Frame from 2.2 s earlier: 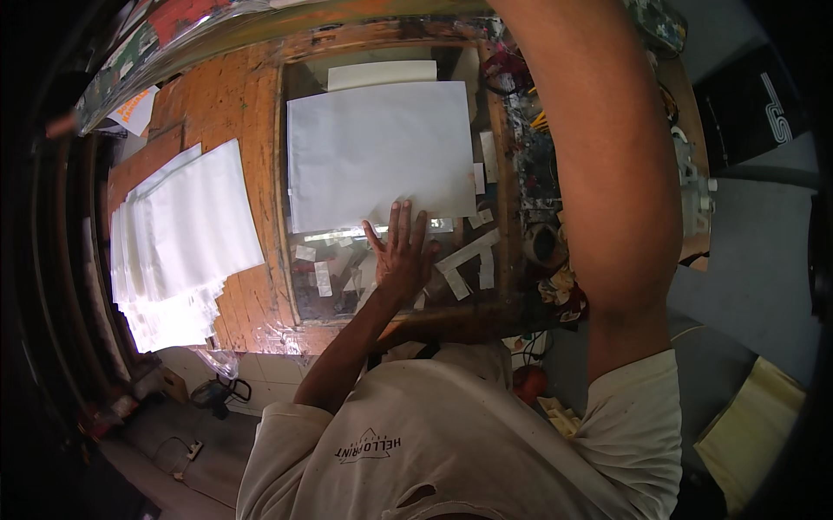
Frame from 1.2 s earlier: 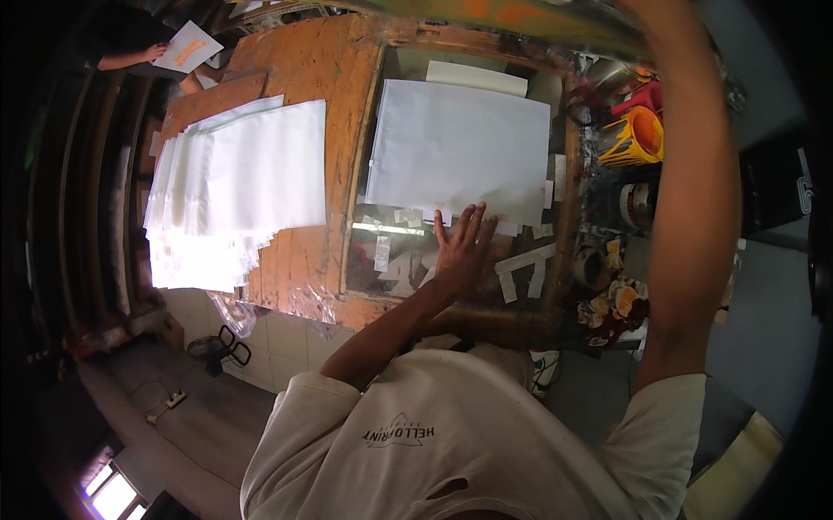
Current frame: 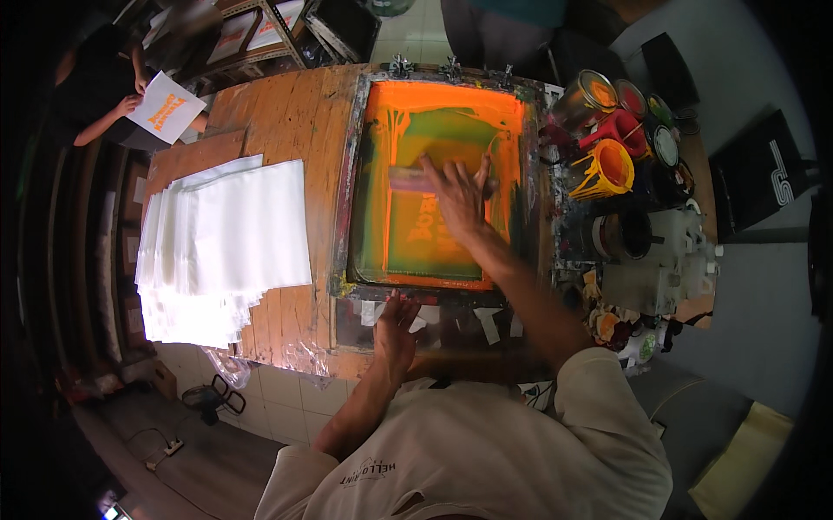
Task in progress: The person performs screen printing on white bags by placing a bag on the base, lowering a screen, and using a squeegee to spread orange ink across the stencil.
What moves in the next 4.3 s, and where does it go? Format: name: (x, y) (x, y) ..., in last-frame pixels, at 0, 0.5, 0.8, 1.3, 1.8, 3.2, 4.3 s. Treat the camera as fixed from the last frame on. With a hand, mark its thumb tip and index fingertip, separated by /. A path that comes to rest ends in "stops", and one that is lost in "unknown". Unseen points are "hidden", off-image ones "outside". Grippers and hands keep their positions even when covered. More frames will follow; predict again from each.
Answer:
screen printing frame with orange ink: (445, 186) (438, 186) (438, 187) (433, 183) (355, 106) (364, 74) (451, 84)
wooden squeegee: (436, 182) (459, 108) (439, 154) (437, 252) (423, 53) (433, 31) hidden
white bag: hidden hidden hidden hidden (440, 202) (199, 111) (199, 111)
white bag: (250, 230) (250, 230) (250, 230) (250, 230) (250, 230) (333, 228) (439, 205)
left hand: (391, 292)/(407, 296) (396, 301)/(404, 306) (401, 298)/(403, 302) (387, 289)/(396, 276) (370, 215)/(357, 214) (400, 255)/(386, 228) (470, 294)/(463, 261)
right hand: (445, 185)/(427, 156) (463, 121)/(450, 86) (451, 160)/(424, 131) (428, 260)/(436, 210) (438, 27)/(497, 56) (450, 4)/(504, 42) outside/(487, 34)

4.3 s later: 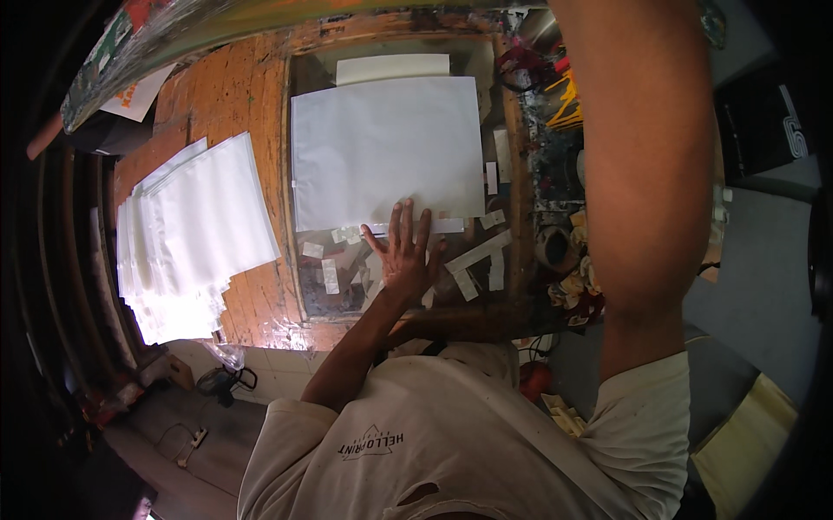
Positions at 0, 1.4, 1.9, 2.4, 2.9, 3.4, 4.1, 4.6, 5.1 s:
screen printing frame with orange ink: (260, 19) (300, 5) outside outside (253, 28) (197, 38) (292, 36) (320, 59) (324, 44)
wooden squeegee: hidden hidden hidden hidden hidden outside outside (313, 3) outside

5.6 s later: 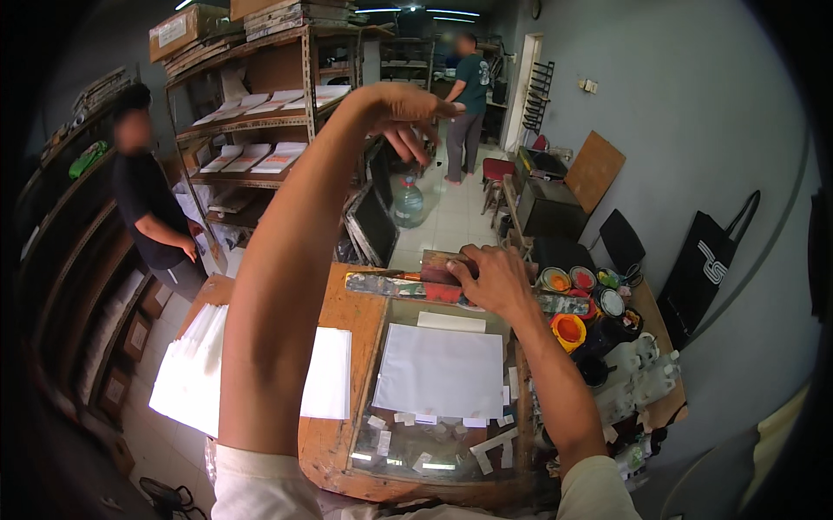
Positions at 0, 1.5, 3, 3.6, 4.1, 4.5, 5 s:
screen printing frame with orange ink: (458, 292) (444, 363) (446, 357) (442, 330) (443, 336) (454, 354) (447, 361)
wooden squeegee: (456, 268) (440, 411) (509, 313) stops
white bag: (440, 372) hidden hidden (446, 398) (330, 370) (320, 371) (320, 371)
left hand: (465, 112)/(441, 100) (398, 434)/(409, 437) (399, 439)/(408, 434) (392, 374)/(381, 360) (280, 357)/(266, 354) (363, 392)/(384, 388) (371, 406)/(388, 417)
right hand: (455, 266)/(467, 260) (446, 414)/(434, 389) (500, 356)/(521, 316) (516, 373)/(510, 329) (505, 384)/(505, 335) (504, 418)/(520, 389) (503, 446)/(503, 433)

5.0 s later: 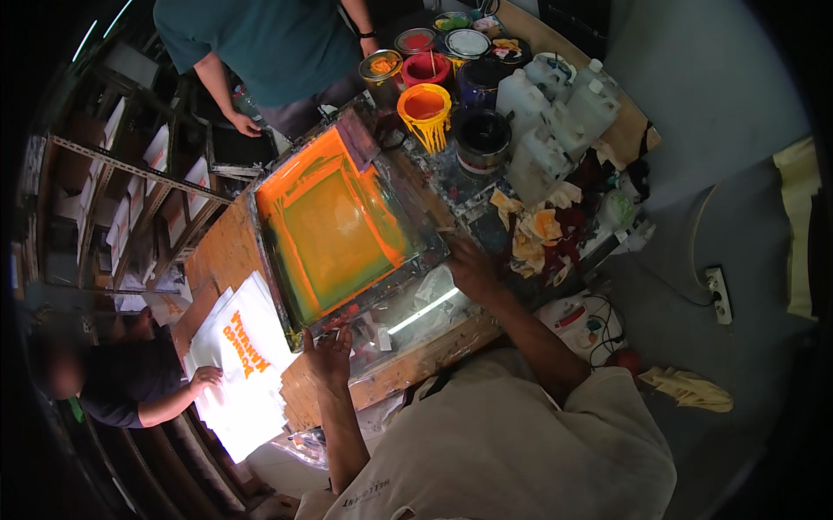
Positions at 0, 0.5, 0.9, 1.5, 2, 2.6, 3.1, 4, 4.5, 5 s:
left hand: (302, 327)/(329, 319) (316, 330)/(340, 324) (336, 358)/(359, 350) (333, 317)/(315, 311) (333, 198)/(313, 188) (314, 220)/(285, 202) (308, 213)/(282, 195) (308, 216)/(283, 201) (332, 264)/(330, 256) (414, 293)/(417, 284)
right hand: (454, 268)/(444, 256) (489, 374)/(480, 371) (447, 325)/(447, 312) (466, 379)/(463, 369) (307, 195)/(285, 185) (321, 248)/(323, 207) (313, 242)/(320, 203) (302, 233)/(299, 215) (359, 258)/(349, 246) (415, 307)/(399, 301)

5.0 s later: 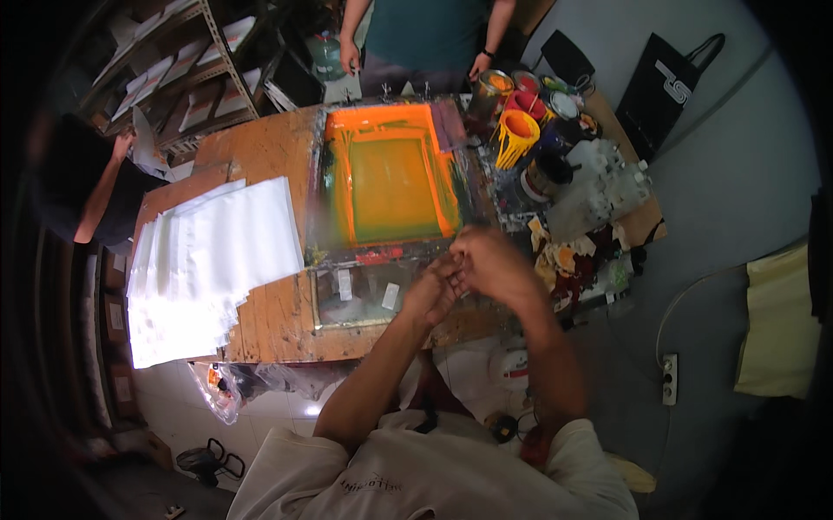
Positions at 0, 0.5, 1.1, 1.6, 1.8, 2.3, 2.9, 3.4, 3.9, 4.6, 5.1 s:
left hand: (454, 258)/(458, 253) (448, 251)/(440, 252) (442, 313)/(452, 310) (447, 358)/(449, 350) (475, 378)/(482, 358) (494, 365)/(496, 347) (493, 257)/(484, 234) (510, 186)/(498, 183) (532, 148)/(525, 135) (535, 136)/(523, 115) (523, 135)/(513, 114)
right hand: (470, 260)/(457, 249) (452, 276)/(455, 259) (530, 308)/(518, 296) (490, 354)/(490, 349) (500, 361)/(504, 349) (473, 372)/(474, 368) (472, 274)/(480, 238) (528, 200)/(546, 165) (543, 149)/(536, 117) (536, 126)/(533, 109) (522, 124)/(516, 103)

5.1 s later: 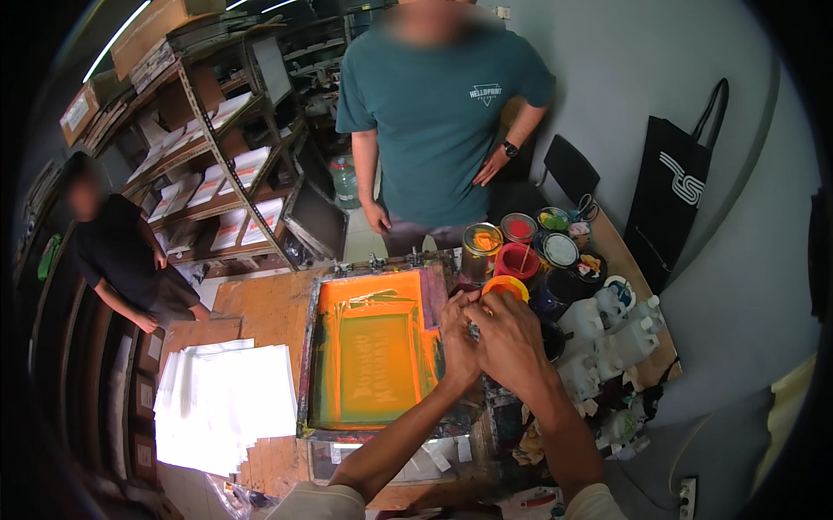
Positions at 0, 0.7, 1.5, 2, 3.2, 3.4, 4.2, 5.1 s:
left hand: (494, 325)/(483, 302) (480, 339)/(473, 323) (457, 350)/(444, 323) (448, 340)/(432, 329) (479, 369)/(474, 359) (461, 359)/(460, 344) (432, 343)/(445, 336) (429, 355)/(434, 348)
right hand: (480, 331)/(472, 307) (469, 347)/(460, 337) (435, 365)/(442, 335) (414, 354)/(429, 337) (452, 365)/(451, 362) (451, 365)/(436, 358) (472, 376)/(464, 372) (455, 386)/(450, 380)

